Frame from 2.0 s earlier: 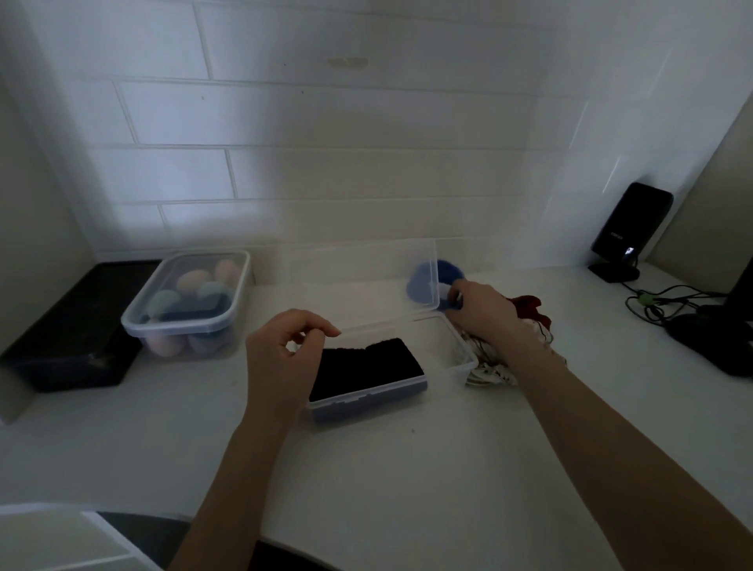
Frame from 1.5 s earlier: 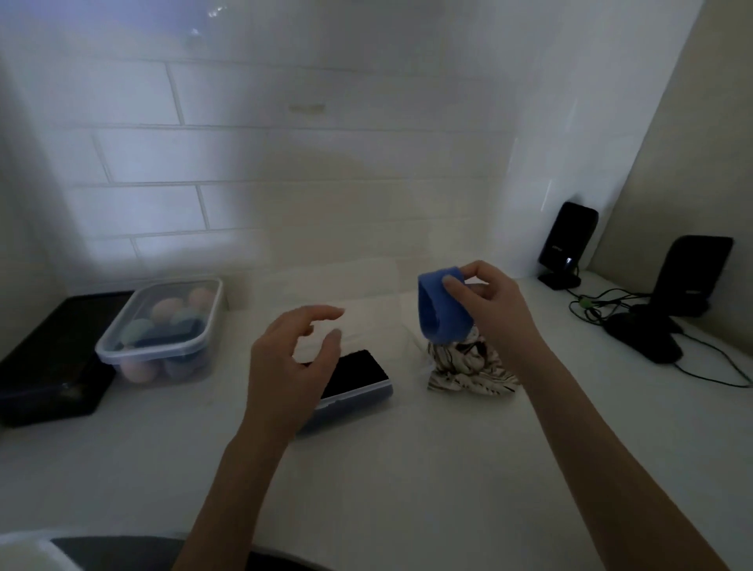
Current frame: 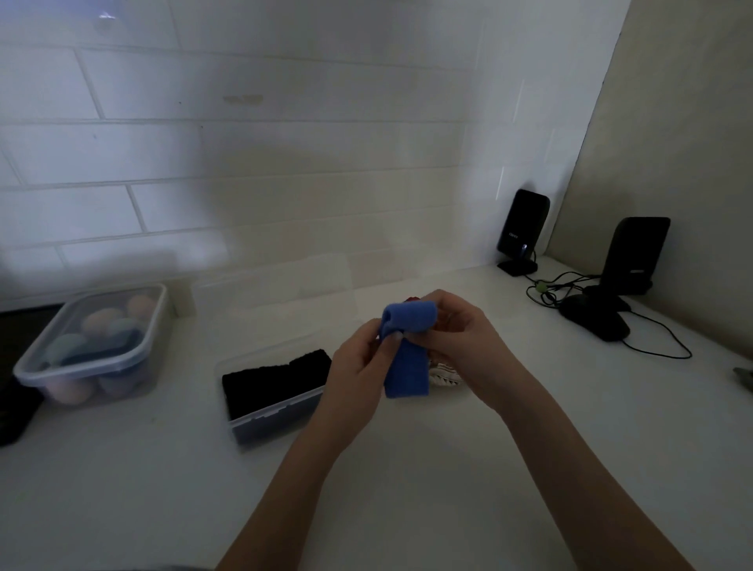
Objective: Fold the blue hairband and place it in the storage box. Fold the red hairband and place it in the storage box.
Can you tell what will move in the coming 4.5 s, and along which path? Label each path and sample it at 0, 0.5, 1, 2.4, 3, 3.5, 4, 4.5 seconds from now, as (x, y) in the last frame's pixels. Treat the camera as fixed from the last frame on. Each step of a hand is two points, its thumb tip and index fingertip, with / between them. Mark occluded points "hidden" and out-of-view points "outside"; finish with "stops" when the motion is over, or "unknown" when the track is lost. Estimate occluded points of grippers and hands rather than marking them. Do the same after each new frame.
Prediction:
blue hairband: (407, 345) (411, 353) (403, 352) (325, 337) (325, 359) (330, 361) (337, 370) (395, 374)
left hand: (399, 329)/(411, 323) (385, 335)/(407, 329) (421, 356)/(405, 321) (328, 351)/(338, 340) (321, 362)/(342, 363) (317, 357)/(337, 351) (338, 379)/(346, 377) (336, 355)/(350, 354)
right hand: (403, 332)/(405, 318) (425, 344)/(418, 346) (417, 340)/(407, 322) (347, 338)/(345, 328) (352, 357)/(355, 351) (354, 352)/(333, 343) (354, 369)/(335, 354) (424, 309)/(423, 293)

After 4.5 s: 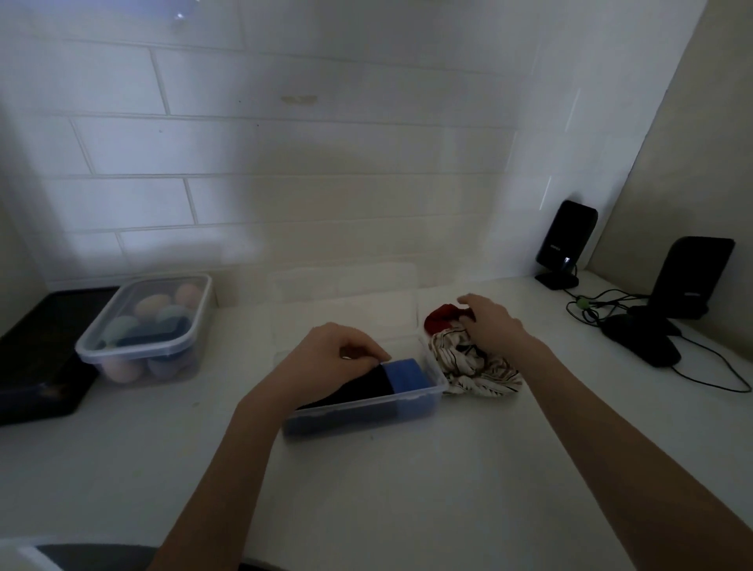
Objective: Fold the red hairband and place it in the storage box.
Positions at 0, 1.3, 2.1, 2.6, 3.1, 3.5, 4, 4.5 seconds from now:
red scrunchie hairband: (448, 318) (404, 312) (377, 334) (357, 375) (350, 384) (349, 390) (359, 387) (366, 379)
cream patterned scrunchie hairband: (473, 363) (473, 363) (473, 363) (473, 363) (473, 363) (473, 363) (473, 363) (500, 375)
left hand: (374, 357)/(388, 357) (394, 312)/(402, 292) (374, 320)/(376, 316) (332, 359)/(342, 350) (342, 365)/(348, 355) (343, 384)/(351, 380) (347, 376)/(354, 377) (367, 342)/(349, 354)
right hand: (460, 317)/(459, 301) (399, 300)/(402, 301) (369, 321)/(375, 299) (351, 366)/(354, 341) (346, 364)/(343, 359) (363, 397)/(353, 379) (375, 375)/(367, 372) (445, 333)/(460, 336)

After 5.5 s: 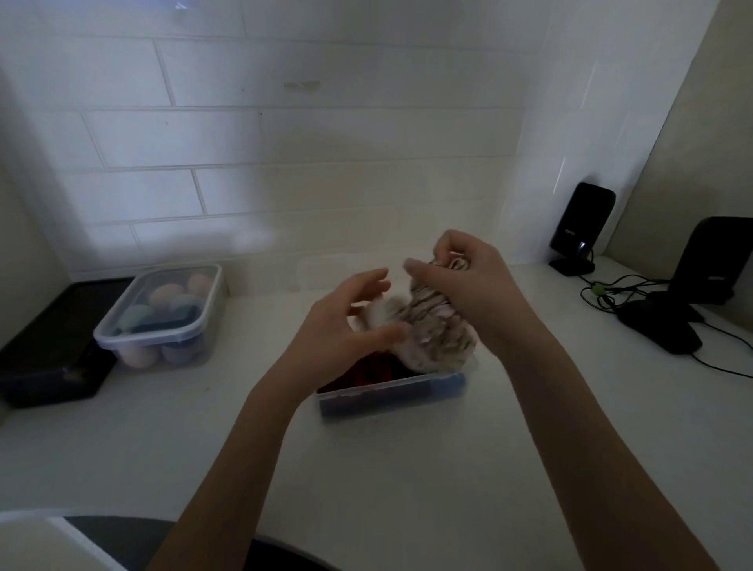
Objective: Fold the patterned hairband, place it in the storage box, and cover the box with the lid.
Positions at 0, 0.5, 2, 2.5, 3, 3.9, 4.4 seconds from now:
cream patterned scrunchie hairband: (426, 324) (363, 338) (385, 310) (406, 315) (421, 348) stops
left hand: (409, 327)/(395, 274) (368, 281)/(374, 286) (377, 334)/(398, 286) (383, 311)/(369, 274) (401, 349)/(407, 342) (396, 352)/(410, 345) (386, 367)/(411, 351)
right hand: (404, 263)/(440, 266) (389, 267)/(380, 256) (397, 278)/(395, 240) (435, 311)/(426, 286) (444, 334)/(433, 338) (444, 341)/(414, 350) (427, 342)/(419, 334)

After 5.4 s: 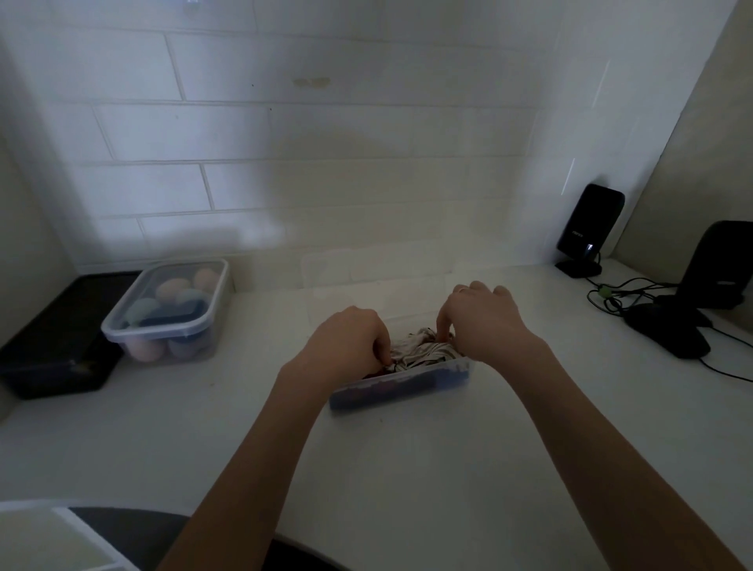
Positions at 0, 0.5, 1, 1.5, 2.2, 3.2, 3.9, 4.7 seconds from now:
blue hairband: (449, 376) (449, 376) (449, 376) (449, 376) (449, 376) (449, 376) (449, 376) (455, 348)
red scrunchie hairband: (357, 375) (357, 375) (357, 375) (357, 375) (357, 375) (357, 375) (357, 375) (364, 332)
cream patterned scrunchie hairband: (421, 351) (424, 347) (419, 348) (417, 344) (417, 344) (417, 344) (417, 344) (421, 320)
clear storage box with hinged lid: (398, 370) (398, 370) (398, 370) (398, 370) (396, 370) (399, 362) (400, 360) (410, 334)
left hand: (382, 359)/(390, 362) (395, 355)/(394, 353) (391, 350)/(393, 349) (317, 281)/(297, 268) (301, 279)/(337, 294) (396, 402)/(390, 370) (377, 393)/(381, 355) (369, 314)/(356, 308)
right hand: (449, 327)/(435, 326) (430, 343)/(436, 337) (440, 348)/(427, 333) (425, 321)/(412, 305) (441, 302)/(424, 296) (440, 339)/(434, 313) (441, 340)/(439, 310) (453, 296)/(450, 306)

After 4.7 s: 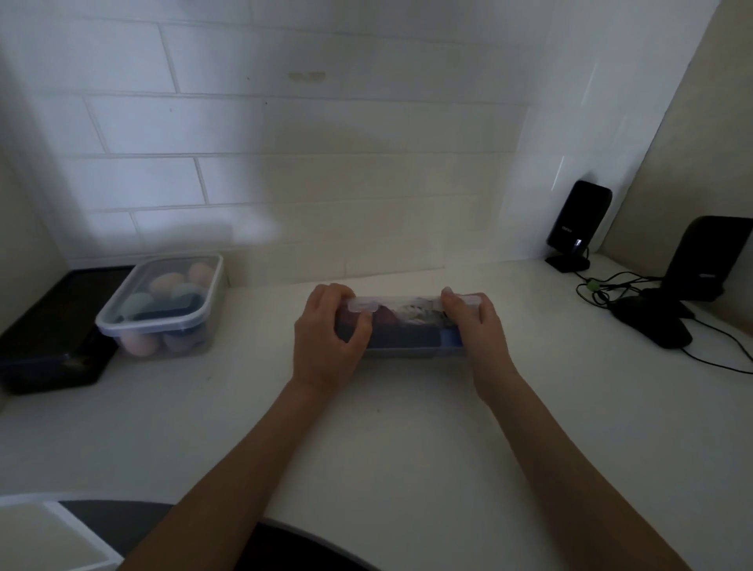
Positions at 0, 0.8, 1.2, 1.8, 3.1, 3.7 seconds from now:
red scrunchie hairband: (367, 318) (373, 313) (379, 314) (379, 318) (262, 298) (215, 258)
cream patterned scrunchie hairband: (418, 312) (427, 313) (428, 313) (427, 314) (358, 302) (297, 268)
clear storage box with hinged lid: (406, 326) (406, 335) (407, 336) (407, 336) (335, 315) (284, 282)
left hand: (366, 306)/(353, 300) (374, 303)/(364, 302) (370, 298)/(362, 305) (366, 306)/(363, 309) (309, 341)/(324, 310) (257, 305)/(273, 285)
right hand: (448, 289)/(445, 299) (453, 297)/(453, 305) (450, 302)/(450, 298) (453, 299)/(459, 303) (380, 309)/(405, 286) (325, 275)/(346, 258)

